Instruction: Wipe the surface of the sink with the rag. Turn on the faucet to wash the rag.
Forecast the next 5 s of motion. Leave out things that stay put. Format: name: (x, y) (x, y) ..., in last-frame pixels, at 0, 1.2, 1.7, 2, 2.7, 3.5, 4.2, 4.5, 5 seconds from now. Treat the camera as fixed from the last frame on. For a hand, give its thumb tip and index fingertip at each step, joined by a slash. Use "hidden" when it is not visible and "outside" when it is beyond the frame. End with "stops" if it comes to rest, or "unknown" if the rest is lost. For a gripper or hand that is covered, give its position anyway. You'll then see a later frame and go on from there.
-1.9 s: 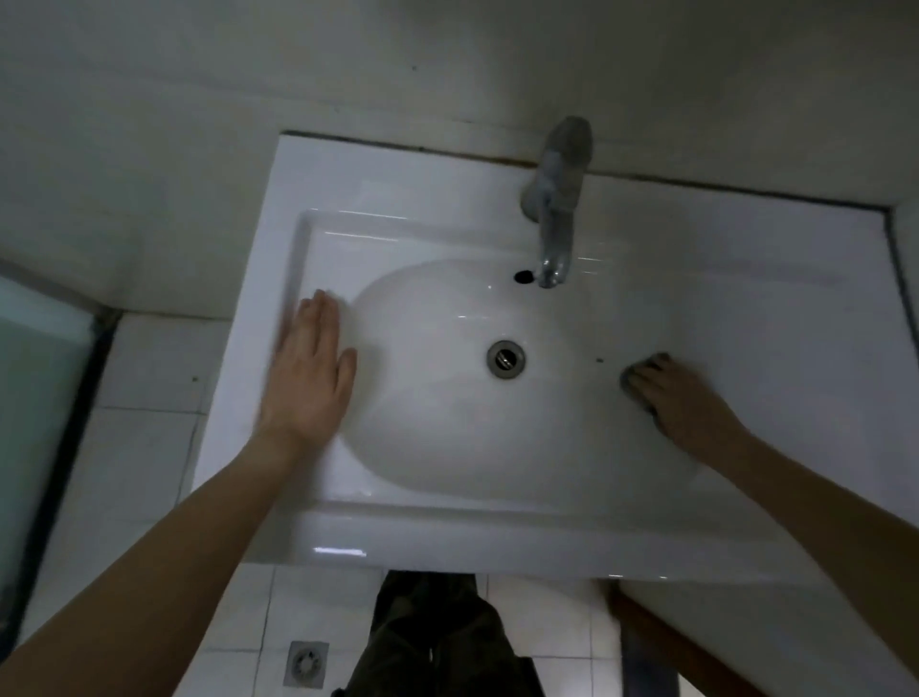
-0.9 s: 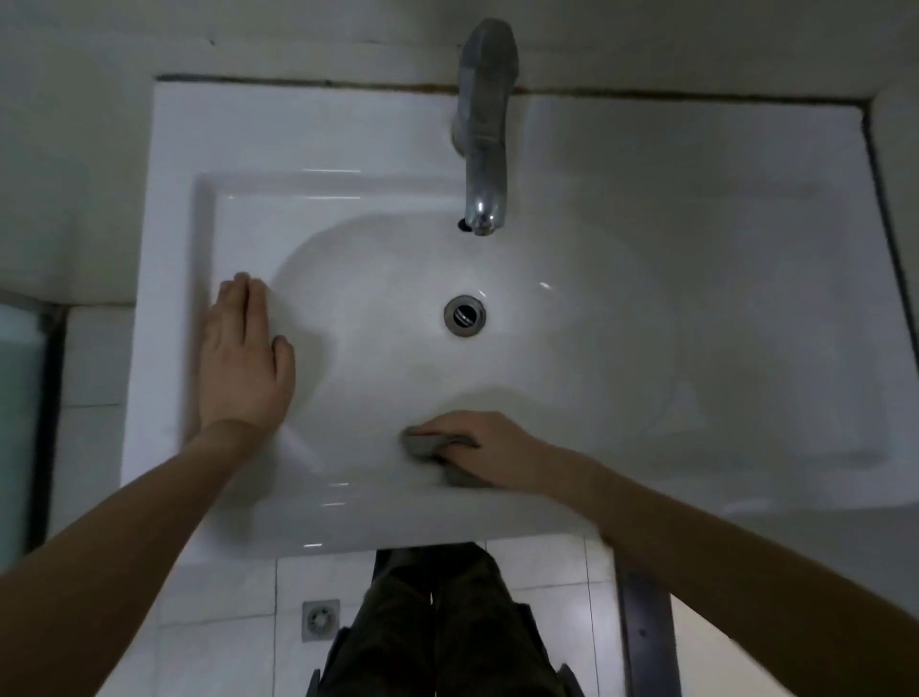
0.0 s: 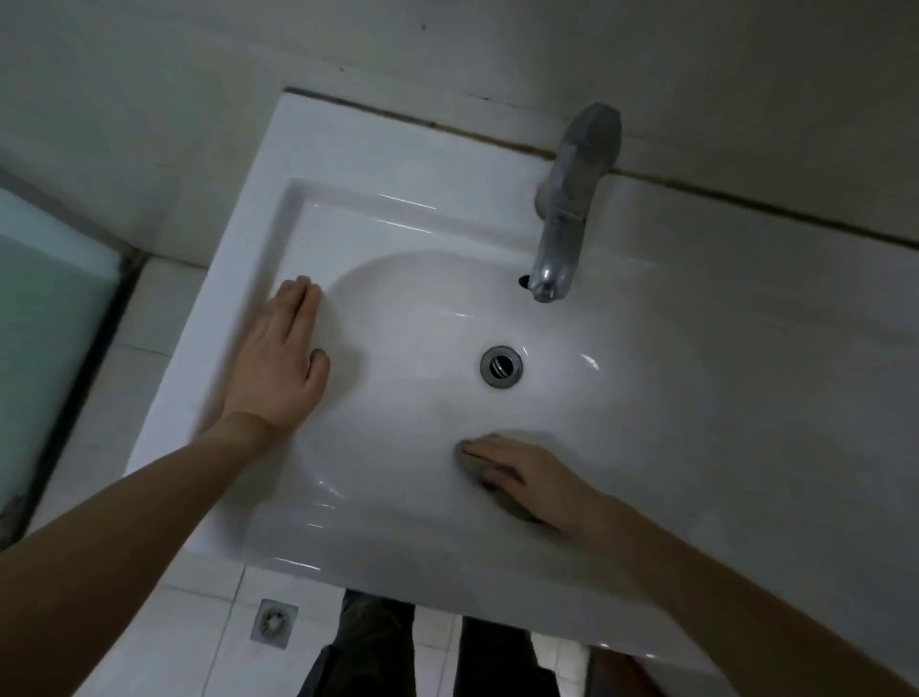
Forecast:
gray rag: (488, 471) (431, 363) (360, 412) (490, 484) (631, 450) (558, 387) (511, 355) (527, 367) (492, 344)
chrome faucet lever: (577, 184) (577, 184) (577, 184) (577, 184) (577, 184) (597, 155) stops
left hand: (319, 348)/(309, 287) (323, 346)/(308, 287) (323, 347)/(308, 287) (326, 350)/(309, 295) (441, 264)/(440, 240) (606, 139)/(600, 183) (503, 300)/(486, 325) (514, 315)/(496, 333) (482, 305)/(501, 339)
right hand: (485, 471)/(468, 447) (439, 361)/(439, 333) (369, 418)/(357, 384) (494, 479)/(474, 455) (633, 411)/(609, 409) (563, 344)/(535, 363) (542, 308)/(492, 323) (543, 354)/(536, 363) (477, 314)/(472, 338)

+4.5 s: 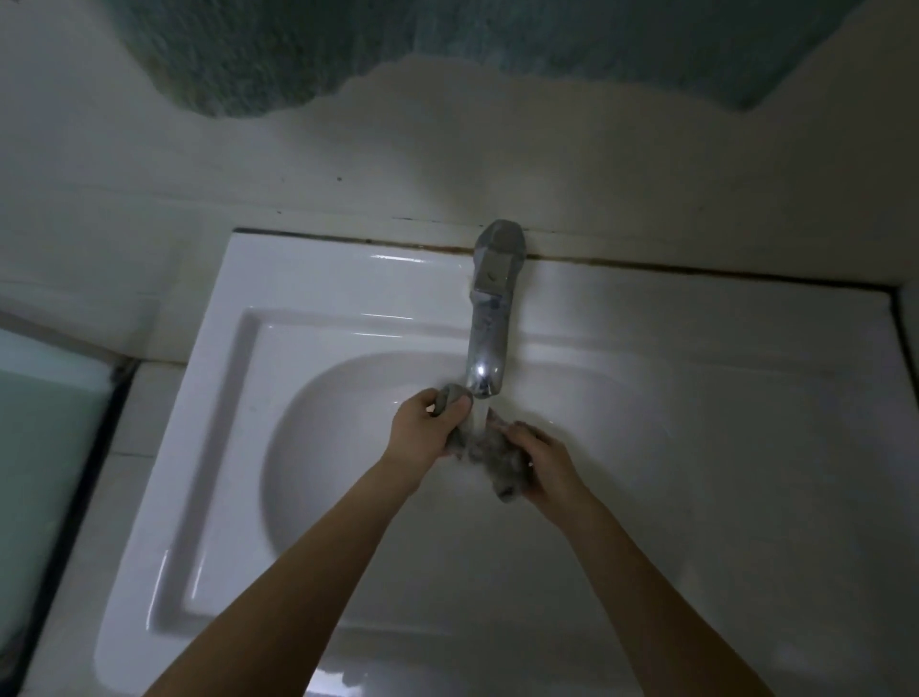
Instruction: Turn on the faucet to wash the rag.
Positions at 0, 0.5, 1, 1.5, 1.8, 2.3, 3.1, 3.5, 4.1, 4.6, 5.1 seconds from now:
gray rag: (488, 448) (448, 436) (457, 435) (464, 442) (475, 479) (449, 455) (465, 463) (473, 463) (477, 453) (458, 449) (430, 477)
chrome faucet lever: (494, 273) (494, 273) (494, 273) (494, 273) (494, 273) (494, 273) (494, 273) (494, 273) (494, 273) (497, 271) (489, 294)
left hand: (467, 402)/(454, 420) (436, 396)/(456, 428) (450, 400)/(469, 421) (444, 427)/(473, 436) (457, 429)/(481, 455) (425, 413)/(459, 427) (431, 419)/(454, 430) (452, 413)/(476, 430) (447, 400)/(474, 416) (439, 391)/(467, 413) (406, 400)/(436, 437)
right hand: (503, 431)/(497, 441) (426, 413)/(427, 434) (442, 418)/(447, 447) (450, 431)/(459, 461) (495, 411)/(493, 437) (473, 401)/(470, 421) (500, 425)/(495, 453) (502, 407)/(496, 426) (509, 413)/(495, 433) (500, 312)/(509, 233) (500, 363)/(491, 318)

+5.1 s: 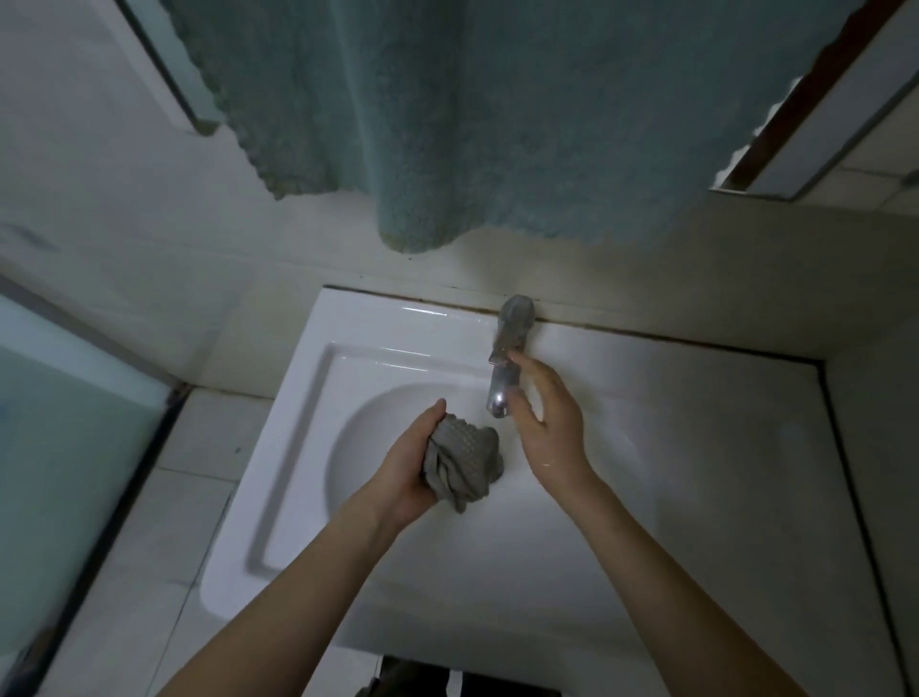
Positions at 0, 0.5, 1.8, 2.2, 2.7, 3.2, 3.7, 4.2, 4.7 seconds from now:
gray rag: (461, 460) (494, 485) (506, 489) (509, 478) (518, 487) (499, 501) (514, 471) (512, 486) (499, 495)
left hand: (448, 407)/(467, 433) (509, 424)/(483, 439) (512, 424)/(512, 427) (499, 412)/(517, 454) (493, 434)/(483, 468) (472, 462)/(471, 480) (490, 439)/(487, 449) (489, 450)/(485, 435) (505, 471)/(504, 431)
right hand: (513, 386)/(509, 356) (503, 462)/(448, 476) (518, 448)/(491, 452) (497, 432)/(511, 449) (532, 445)/(541, 461) (523, 464)/(527, 470) (545, 449)/(536, 447) (559, 453)/(561, 439) (519, 479)/(526, 481)

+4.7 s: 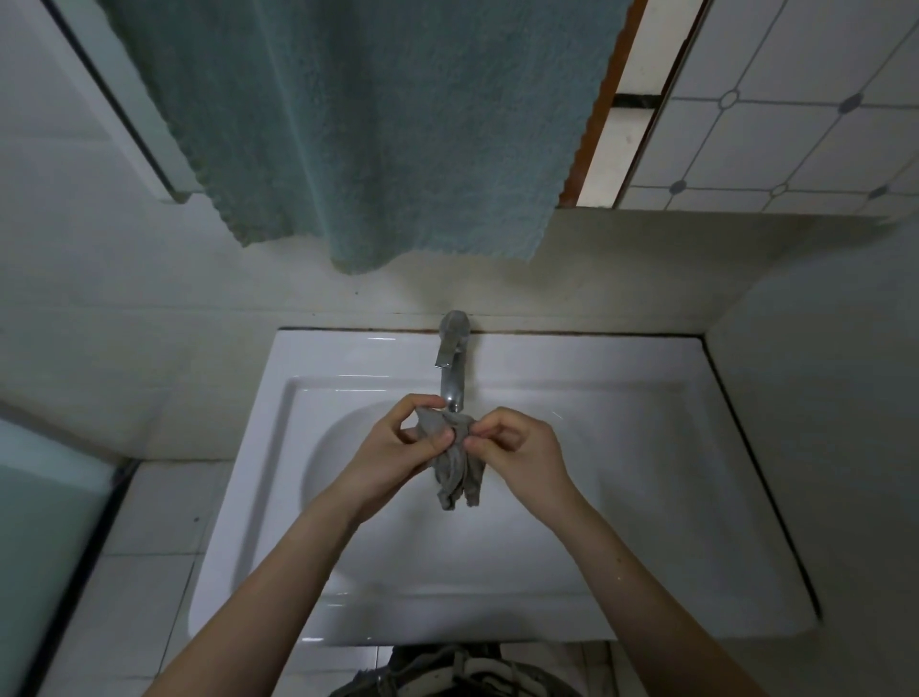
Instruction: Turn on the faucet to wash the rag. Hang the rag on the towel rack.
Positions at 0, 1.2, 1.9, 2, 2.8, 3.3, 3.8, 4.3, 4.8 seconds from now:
gray rag: (454, 457) (531, 507) (519, 460) (528, 452) (498, 539) (201, 670) outside outside outside
left hand: (455, 436)/(451, 408) (480, 482)/(486, 464) (498, 434)/(494, 444) (494, 424)/(485, 441) (366, 557)/(381, 558) outside outside outside outside
right hand: (469, 444)/(472, 439) (522, 464)/(523, 471) (578, 419)/(581, 431) (576, 410)/(582, 425) (491, 487)/(497, 508) (190, 588)/(197, 619) outside outside outside

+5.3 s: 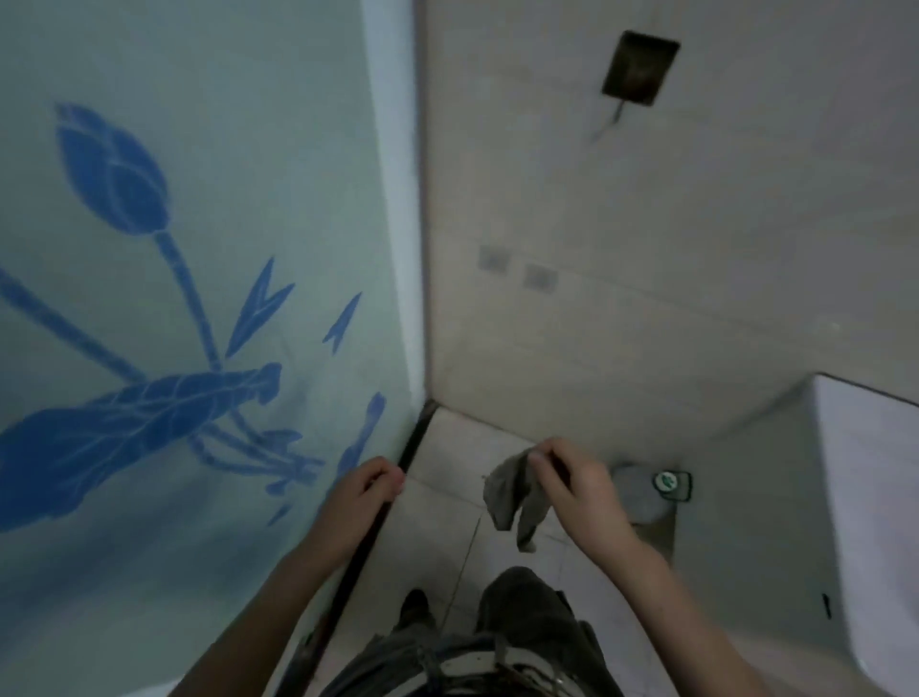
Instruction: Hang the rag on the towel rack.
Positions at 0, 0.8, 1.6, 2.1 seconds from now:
gray rag: (515, 497) (740, 209) outside outside
left hand: (395, 479)/(400, 495) (681, 176)/(667, 188) unknown
right hand: (533, 454)/(531, 471) (875, 95)/(853, 127) unknown

